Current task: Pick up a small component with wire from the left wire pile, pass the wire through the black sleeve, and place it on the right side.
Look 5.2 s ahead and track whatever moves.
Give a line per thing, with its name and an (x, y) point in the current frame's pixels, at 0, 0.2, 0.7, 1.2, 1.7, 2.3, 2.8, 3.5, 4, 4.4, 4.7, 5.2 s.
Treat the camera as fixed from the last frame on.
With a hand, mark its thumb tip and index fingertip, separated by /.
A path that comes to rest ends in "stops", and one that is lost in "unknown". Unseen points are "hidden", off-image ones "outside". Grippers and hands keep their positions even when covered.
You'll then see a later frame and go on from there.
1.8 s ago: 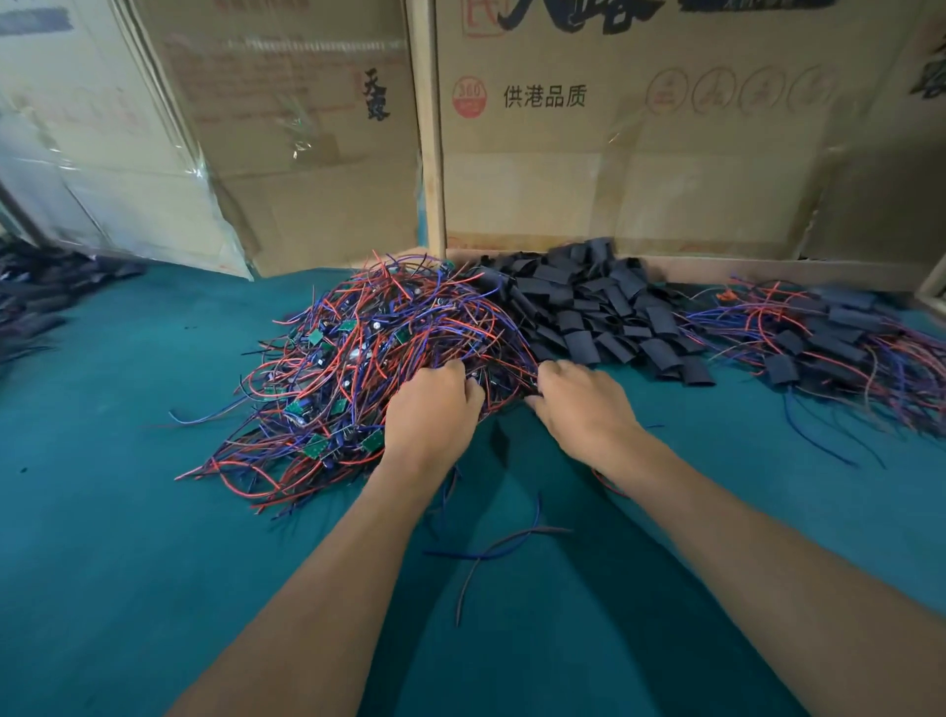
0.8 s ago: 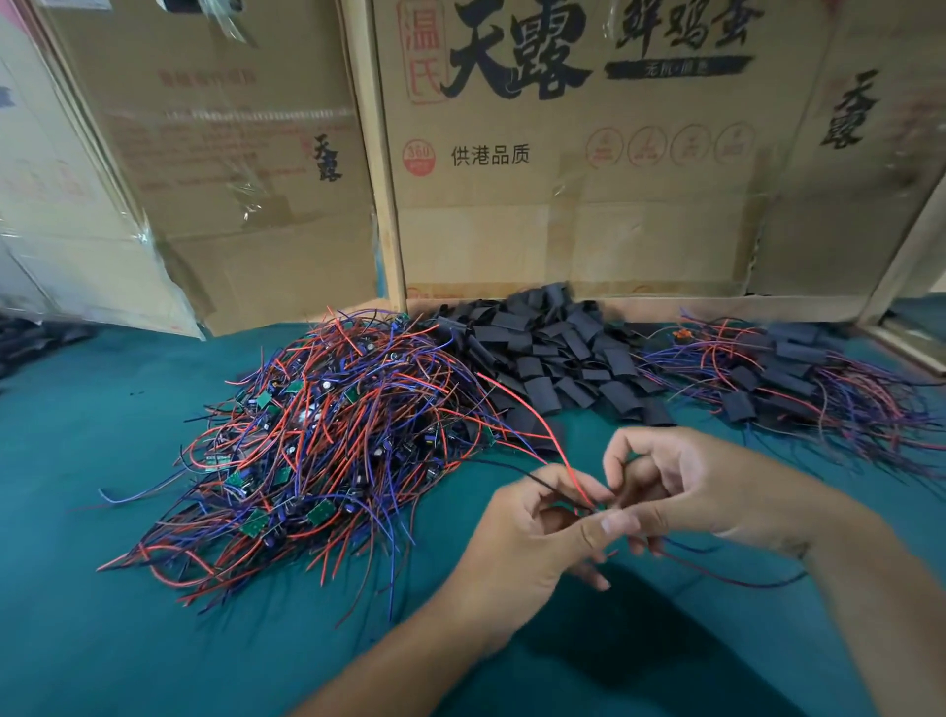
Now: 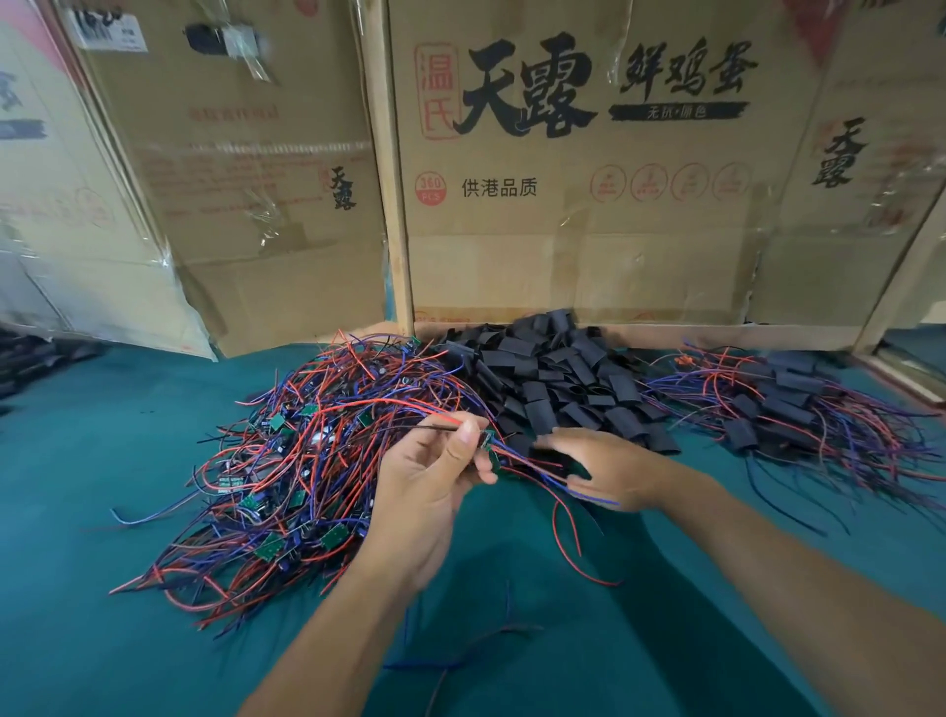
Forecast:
small circuit board with wires: (489, 439) (487, 442) (488, 447) (465, 453) (471, 450) (449, 448) (405, 416) (414, 429) (431, 441) (482, 475) (498, 484) (514, 466)
flat black sleeve: hidden hidden (630, 443) (640, 442) (533, 559) (541, 546) (609, 474) (601, 491) (564, 500) (551, 521) (567, 538) (572, 511)
left hand: (471, 426)/(481, 431) (472, 429)/(482, 434) (479, 434)/(489, 437) (492, 455)/(478, 439) (501, 455)/(482, 434) (529, 469)/(537, 455) (484, 440)/(491, 424) (498, 447)/(504, 428) (496, 446)/(523, 446) (522, 470)/(562, 475) (558, 494)/(566, 537) (501, 454)/(516, 459)
right hand: (567, 474)/(534, 444) (564, 480)/(552, 464) (637, 445)/(631, 454) (656, 451)/(628, 433) (537, 575)/(519, 529) (541, 568)/(527, 525) (611, 495)/(596, 460) (603, 507)/(573, 471) (567, 525)/(555, 477) (545, 547)/(556, 521) (543, 559)/(568, 541) (551, 527)/(577, 527)

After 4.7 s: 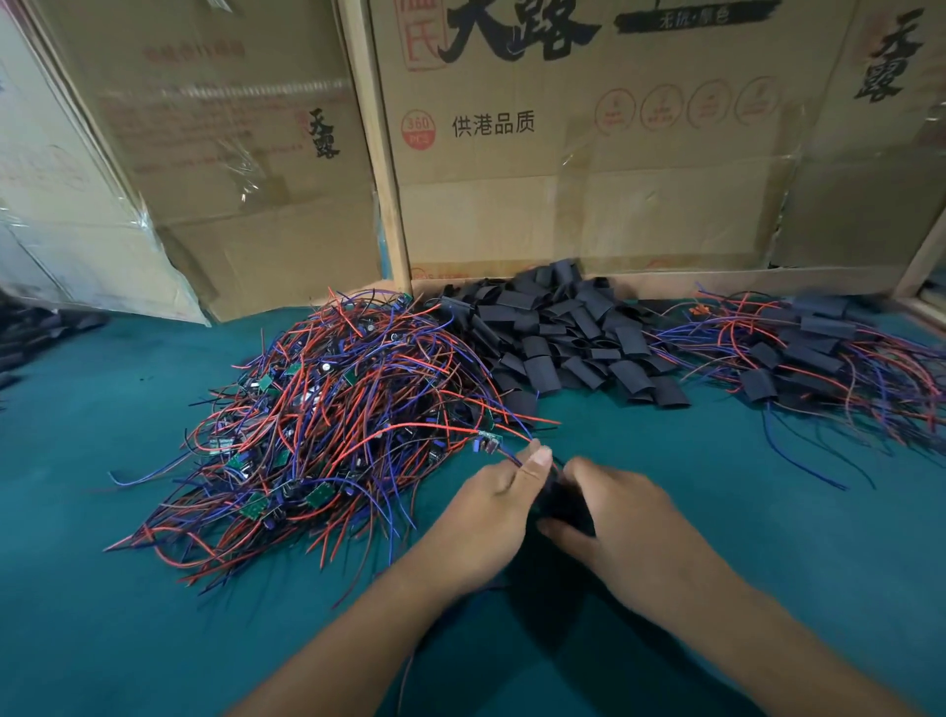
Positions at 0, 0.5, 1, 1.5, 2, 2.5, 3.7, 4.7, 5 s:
small circuit board with wires: (486, 441) (503, 422) (532, 447) (531, 451) (534, 453) (537, 466) (667, 421) hidden hidden
flat black sleeve: (559, 495) (564, 467) (562, 465) (563, 463) (565, 462) (562, 474) (673, 425) (762, 352) (762, 352)
left hand: (548, 449)/(559, 494) (487, 409)/(505, 414) (526, 441)/(526, 443) (532, 446)/(529, 450) (521, 450)/(526, 452) (533, 457)/(522, 465) (514, 487)/(515, 473) (359, 547)/(360, 549) (354, 537)/(354, 545)
right hand: (533, 516)/(561, 498) (541, 484)/(570, 484) (546, 483)/(570, 467) (550, 481)/(569, 460) (551, 480)/(568, 453) (546, 481)/(559, 456) (654, 411)/(643, 413) (506, 391)/(505, 399) (426, 413)/(461, 422)

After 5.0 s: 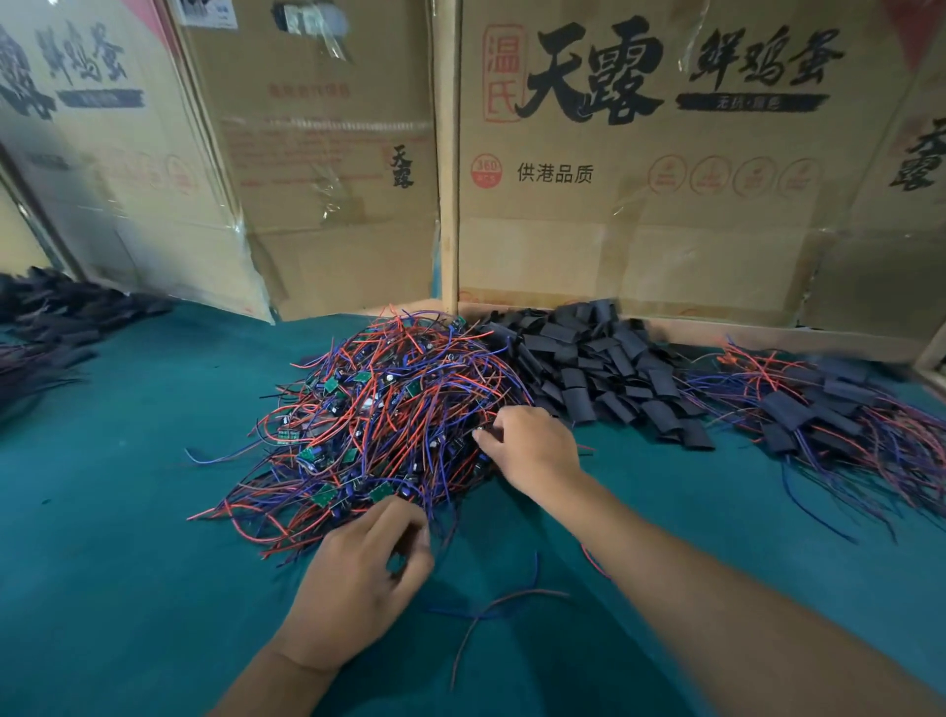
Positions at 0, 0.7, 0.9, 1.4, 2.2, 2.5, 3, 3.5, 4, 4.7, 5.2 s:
small circuit board with wires: hidden (531, 434) (556, 455) (615, 460) (566, 470) (546, 449) (533, 441) (550, 454) (547, 452) (480, 405) (472, 402)
flat black sleeve: hidden hidden hidden hidden hidden hidden hidden (584, 464) (581, 482) (622, 471) (635, 486)
left hand: (425, 531)/(421, 538) (444, 559)/(443, 562) (447, 539)/(447, 541) (600, 492)/(614, 504) (591, 463)/(591, 460) (557, 445)/(556, 454) (532, 426)/(535, 453) (548, 435)/(556, 468) (548, 439)/(552, 463) (467, 397)/(488, 396) (461, 395)/(481, 394)
right hand: (476, 428)/(505, 440) (537, 429)/(551, 447) (558, 448)/(557, 470) (621, 455)/(616, 466) (636, 518)/(619, 525) (629, 409)/(629, 405) (650, 396)/(645, 403) (599, 465)/(586, 445) (584, 487)/(560, 481) (626, 492)/(611, 462) (629, 509)/(626, 483)

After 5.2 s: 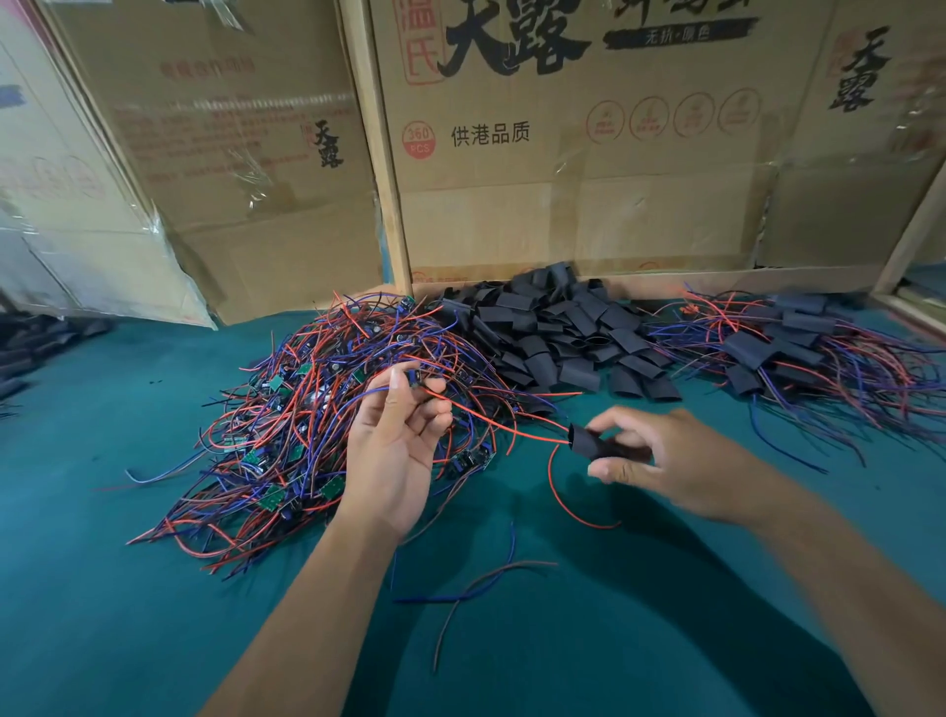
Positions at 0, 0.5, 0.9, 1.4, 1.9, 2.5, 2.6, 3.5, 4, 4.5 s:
small circuit board with wires: (414, 378) (415, 378) (412, 378) (421, 379) (476, 398) (523, 427) (524, 427) (512, 426) (528, 438) (531, 446)
flat black sleeve: (594, 444) (587, 454) (584, 454) (580, 458) (569, 451) (566, 438) (566, 439) (567, 447) stops
left hand: (400, 372)/(423, 369) (399, 374)/(422, 370) (397, 371)/(419, 369) (406, 374)/(429, 370) (469, 395)/(483, 392) (511, 422)/(514, 432) (511, 422)/(514, 438) (504, 418)/(495, 440) (517, 430)/(508, 453) (520, 440)/(513, 459)
right hand: (589, 468)/(586, 443) (578, 474)/(586, 461) (586, 474)/(589, 457) (573, 480)/(584, 464) (563, 476)/(565, 445) (557, 464)/(566, 429) (558, 470)/(567, 431) (550, 466)/(555, 434) (549, 465)/(560, 432) (545, 466)/(554, 425)

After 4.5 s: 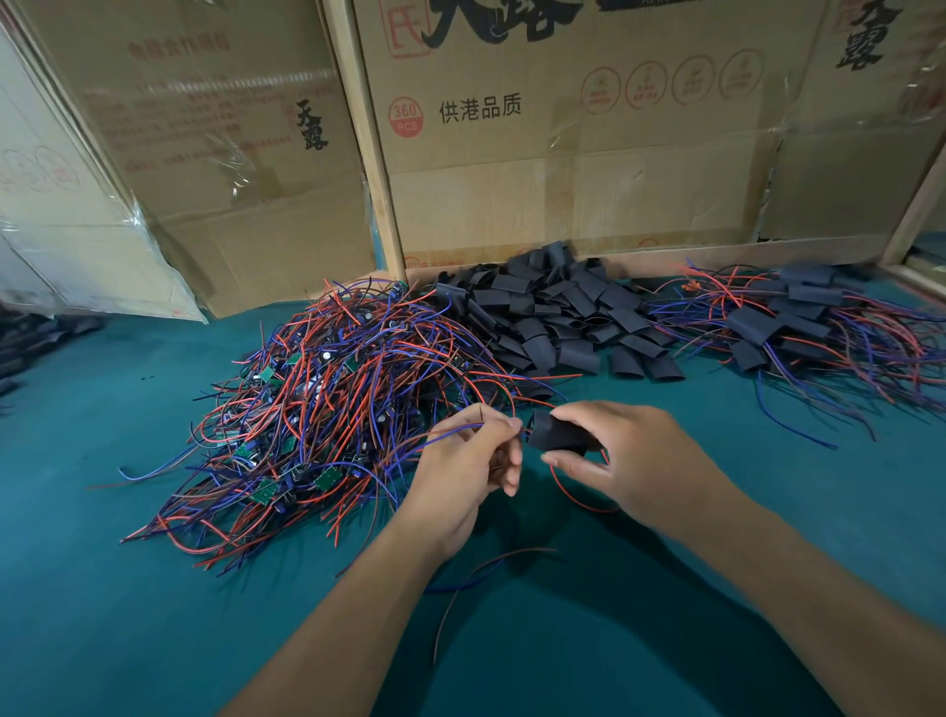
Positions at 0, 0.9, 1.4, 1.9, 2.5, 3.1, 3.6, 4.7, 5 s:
small circuit board with wires: (529, 430) (545, 441) (559, 446) (785, 262) hidden hidden hidden hidden hidden
flat black sleeve: (559, 433) (562, 447) (574, 450) (788, 263) (800, 274) stops
small circuit board with wires: hidden hidden hidden hidden hidden (458, 348) (512, 337) (489, 401) (551, 372)
left hand: (518, 425)/(511, 444) (538, 435)/(513, 449) (548, 443)/(526, 451) (548, 432)/(529, 438) (534, 430)/(523, 463) (527, 424)/(516, 454) (524, 422)/(519, 451) (512, 398)/(508, 402) (507, 406)/(507, 411)
right hand: (544, 451)/(552, 409) (554, 439)/(547, 439) (556, 440)/(547, 437) (774, 244)/(792, 257) (492, 352)/(495, 360) (450, 351)/(474, 350) (509, 348)/(510, 330) (490, 391)/(495, 395) (538, 345)/(529, 353)

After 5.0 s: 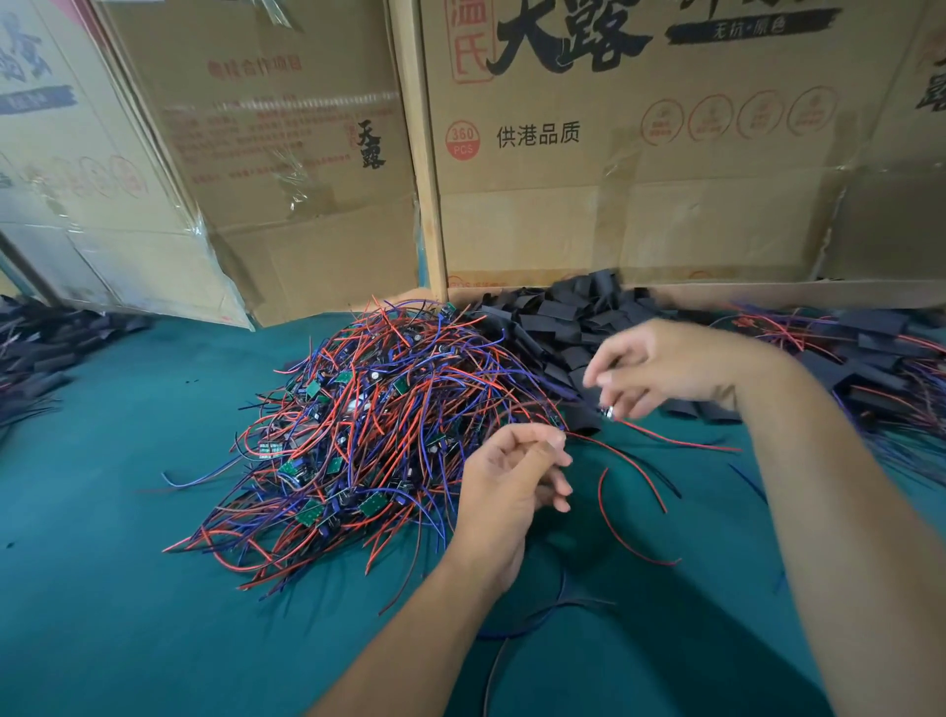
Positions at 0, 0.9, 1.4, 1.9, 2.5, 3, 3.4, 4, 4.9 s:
small circuit board with wires: (608, 409) (589, 389) (583, 473) (596, 538) (525, 428) stops
flat black sleeve: hidden hidden hidden (554, 349) (728, 472) (693, 468) (736, 469) (717, 471) (723, 477)
left hand: (562, 443)/(562, 448) (586, 464)/(582, 449) (606, 486)/(624, 465) (611, 543)/(654, 507) (540, 429)/(552, 402) (535, 428)/(556, 409) (533, 424)/(548, 406) (535, 426)/(551, 410) (531, 431)/(548, 414)
right hand: (594, 380)/(584, 388) (579, 395)/(588, 393) (550, 352)/(558, 360) (566, 337)/(569, 359) (690, 466)/(714, 478) (659, 481)/(684, 464) (718, 493)/(717, 464) (706, 497)/(694, 461) (713, 508)/(697, 468)

